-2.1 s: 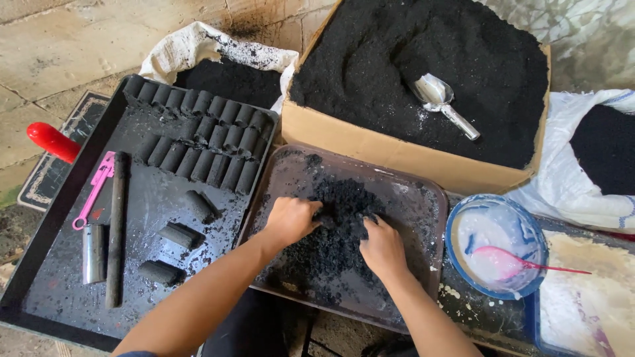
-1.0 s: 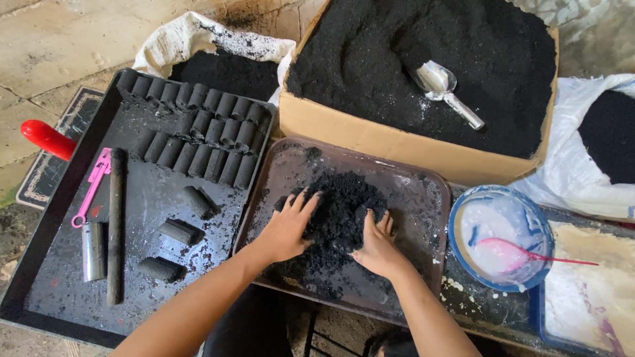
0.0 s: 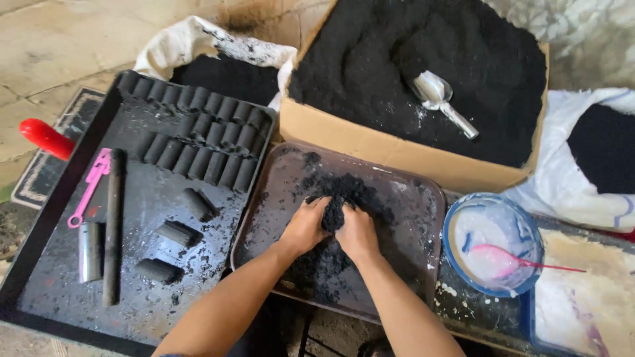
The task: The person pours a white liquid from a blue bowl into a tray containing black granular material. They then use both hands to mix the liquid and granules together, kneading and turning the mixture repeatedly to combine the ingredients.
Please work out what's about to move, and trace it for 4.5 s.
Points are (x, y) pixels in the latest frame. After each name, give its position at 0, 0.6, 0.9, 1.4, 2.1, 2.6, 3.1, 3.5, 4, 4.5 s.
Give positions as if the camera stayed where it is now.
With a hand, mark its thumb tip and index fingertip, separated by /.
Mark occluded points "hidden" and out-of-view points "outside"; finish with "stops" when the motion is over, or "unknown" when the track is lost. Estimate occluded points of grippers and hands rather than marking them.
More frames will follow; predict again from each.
left hand: (326, 232)/(331, 198) (324, 207)/(325, 193) (305, 210)/(330, 186) (315, 230)/(332, 199) (314, 250)/(325, 196) (314, 235)/(328, 202) (320, 201)/(331, 176) (309, 210)/(333, 178) (321, 213)/(333, 190) (312, 211)/(322, 195)
right hand: (345, 226)/(345, 207) (363, 220)/(367, 192) (348, 243)/(358, 202) (359, 230)/(356, 205) (351, 243)/(335, 212) (341, 244)/(337, 216) (368, 215)/(359, 186) (360, 239)/(363, 202) (357, 222)/(355, 199) (360, 223)/(353, 207)

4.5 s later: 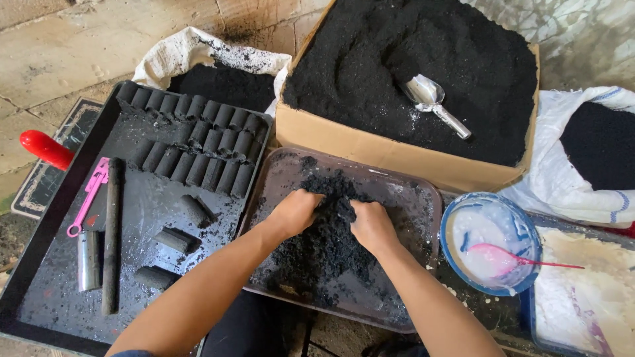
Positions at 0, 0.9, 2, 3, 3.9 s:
left hand: (311, 211)/(321, 196) (291, 234)/(303, 209) (312, 259)/(324, 207) (306, 255)/(322, 214) (308, 271)/(325, 214)
right hand: (358, 222)/(351, 206) (366, 251)/(376, 223) (349, 254)/(337, 219) (356, 263)/(337, 225) (338, 251)/(340, 213)

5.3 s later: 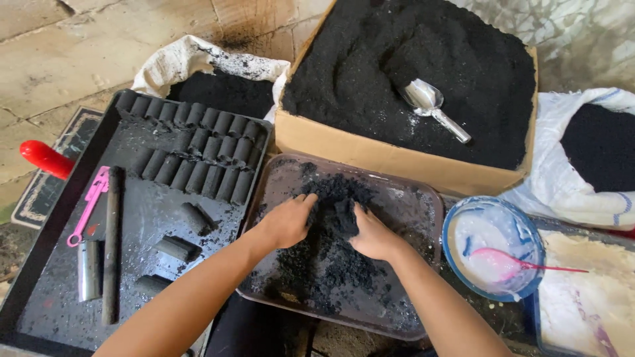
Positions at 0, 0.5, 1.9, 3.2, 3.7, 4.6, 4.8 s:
left hand: (305, 222)/(315, 197) (309, 222)/(318, 209) (318, 251)/(315, 213) (305, 220)/(306, 219) (310, 220)/(316, 207) (292, 237)/(303, 220) (296, 237)/(299, 224)
right hand: (350, 240)/(356, 206) (349, 235)/(350, 213) (339, 234)/(326, 220) (351, 230)/(352, 210) (358, 236)/(355, 213) (362, 246)/(354, 225) (363, 241)/(358, 224)

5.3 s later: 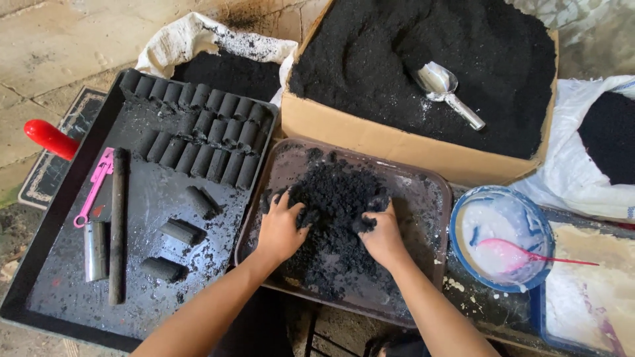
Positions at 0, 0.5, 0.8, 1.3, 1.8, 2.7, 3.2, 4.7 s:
left hand: (306, 227)/(302, 206) (305, 265)/(302, 199) (318, 250)/(332, 189) (328, 230)/(331, 211) (317, 220)/(325, 189) (314, 215)/(292, 170) (322, 176)/(319, 150) (309, 210)/(326, 180)
right hand: (361, 229)/(363, 226) (359, 264)/(378, 230) (344, 248)/(343, 199) (351, 236)/(345, 210) (361, 245)/(360, 195) (364, 228)/(376, 207) (350, 188)/(340, 181) (369, 216)/(367, 185)

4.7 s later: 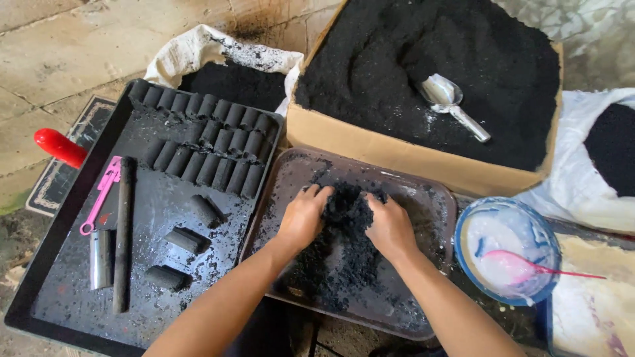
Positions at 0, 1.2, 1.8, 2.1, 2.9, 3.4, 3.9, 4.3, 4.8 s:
left hand: (314, 220)/(330, 190) (319, 245)/(322, 208) (331, 259)/(334, 216) (338, 235)/(342, 221) (321, 249)/(329, 206) (332, 246)/(339, 202) (334, 238)/(338, 215) (321, 233)/(334, 201) (317, 234)/(327, 219)
right hand: (374, 227)/(372, 195) (376, 248)/(370, 214) (364, 263)/(355, 221) (364, 242)/(361, 219) (375, 251)/(370, 223) (360, 245)/(351, 212) (366, 241)/(359, 214) (369, 236)/(378, 205) (371, 250)/(369, 227)

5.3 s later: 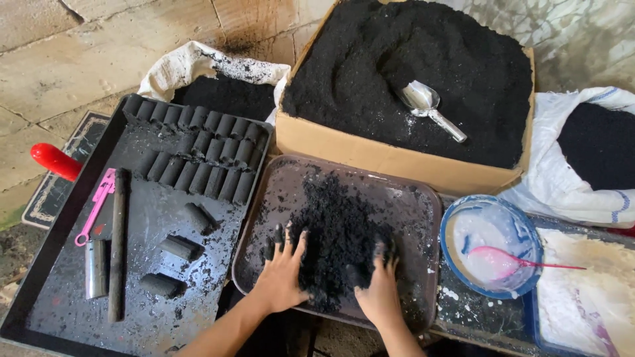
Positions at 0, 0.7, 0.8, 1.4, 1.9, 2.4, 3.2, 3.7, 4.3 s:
black granular mixture: (334, 236) (338, 240) (337, 240) (340, 241) (329, 241) (331, 240) (328, 239) (328, 243) (322, 244)
left hand: (316, 299)/(303, 230) (332, 258)/(334, 226) (329, 259)/(335, 230) (324, 251)/(326, 222) (307, 232)/(324, 202) (315, 234)/(315, 218) (309, 233)/(313, 212) (317, 261)/(315, 209) (321, 290)/(305, 223)
right hand: (353, 286)/(381, 244) (352, 276)/(345, 231) (365, 284)/(351, 242) (364, 251)/(365, 227) (351, 235)/(347, 227) (354, 233)/(350, 219) (355, 235)/(351, 218) (346, 233)/(355, 209) (338, 264)/(314, 216)

